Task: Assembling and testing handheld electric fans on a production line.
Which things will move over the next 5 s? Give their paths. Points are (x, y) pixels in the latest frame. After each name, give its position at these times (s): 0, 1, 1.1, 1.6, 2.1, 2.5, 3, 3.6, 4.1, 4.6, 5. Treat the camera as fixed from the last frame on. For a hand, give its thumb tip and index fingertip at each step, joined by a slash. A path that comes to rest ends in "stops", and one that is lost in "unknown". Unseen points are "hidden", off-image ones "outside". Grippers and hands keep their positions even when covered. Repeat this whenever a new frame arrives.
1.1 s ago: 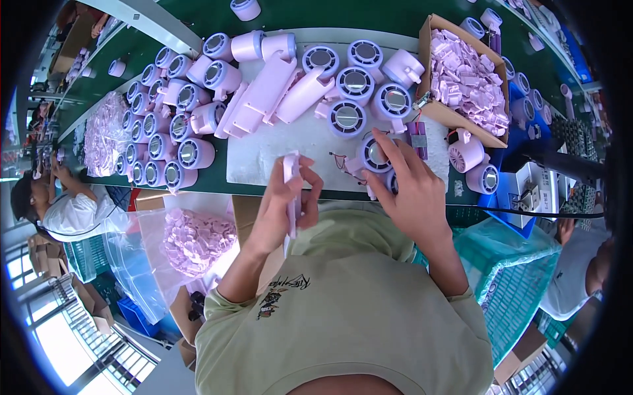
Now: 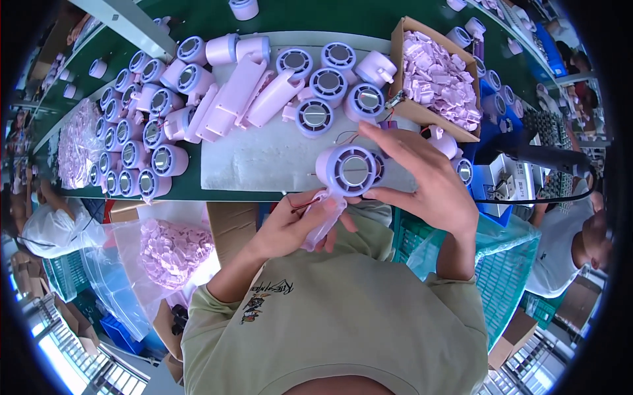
lilac fan head with blue rim: (348, 170) (366, 94) (369, 99) (374, 120) (362, 184) (331, 191) (341, 159) (420, 201) (443, 168) (446, 165) (442, 154)
pink fan handle shell: (322, 222) (377, 166) (378, 169) (375, 172) (382, 224) (370, 215) (356, 230) (384, 254) (417, 230) stops
black electric screwdriver: (549, 158) (549, 158) (549, 158) (549, 158) (549, 158) (549, 158) (565, 167) (559, 230) (528, 247) (522, 236) (511, 236)
left hand: (332, 212)/(350, 201) (379, 156)/(385, 126) (377, 160)/(385, 128) (380, 187)/(385, 148) (372, 219)/(385, 175) (366, 214)/(379, 187) (344, 192)/(352, 193) (413, 229)/(408, 244) (447, 192)/(445, 210) (451, 188)/(445, 210) (453, 190)/(450, 206)
right hand: (379, 183)/(375, 125) (393, 152)/(395, 132) (395, 159)/(396, 138) (391, 186)/(394, 165) (391, 223)/(394, 194) (348, 223)/(332, 208) (546, 151)/(566, 176) (555, 203)/(553, 205) (562, 271)/(562, 253) (555, 261)/(551, 241) (556, 280)/(548, 258)

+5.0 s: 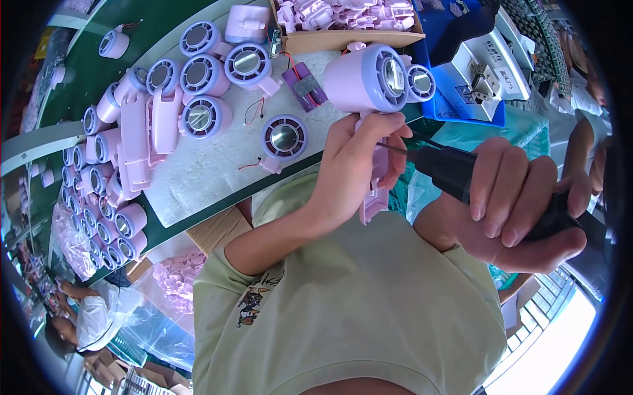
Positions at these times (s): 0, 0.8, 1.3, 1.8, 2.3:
lilac fan head with blue rim: (366, 79) outside outside stops
pink fan handle shell: (376, 181) outside outside stops
black electric screwdriver: (500, 190) (570, 74) (570, 74) (570, 74) hidden
lilac fan head with blue rim: (147, 10) (147, 10) outside outside (236, 74)
pink fan handle shell: (166, 120) (166, 120) (166, 120) (173, 118) (237, 225)
left hand: (398, 121)/(408, 141) outside (152, 104)/(138, 99) (184, 117)/(163, 114) (245, 209)/(244, 189)
right hand: (583, 254)/(570, 219) (524, 121)/(550, 137) outside outside (243, 90)/(174, 46)

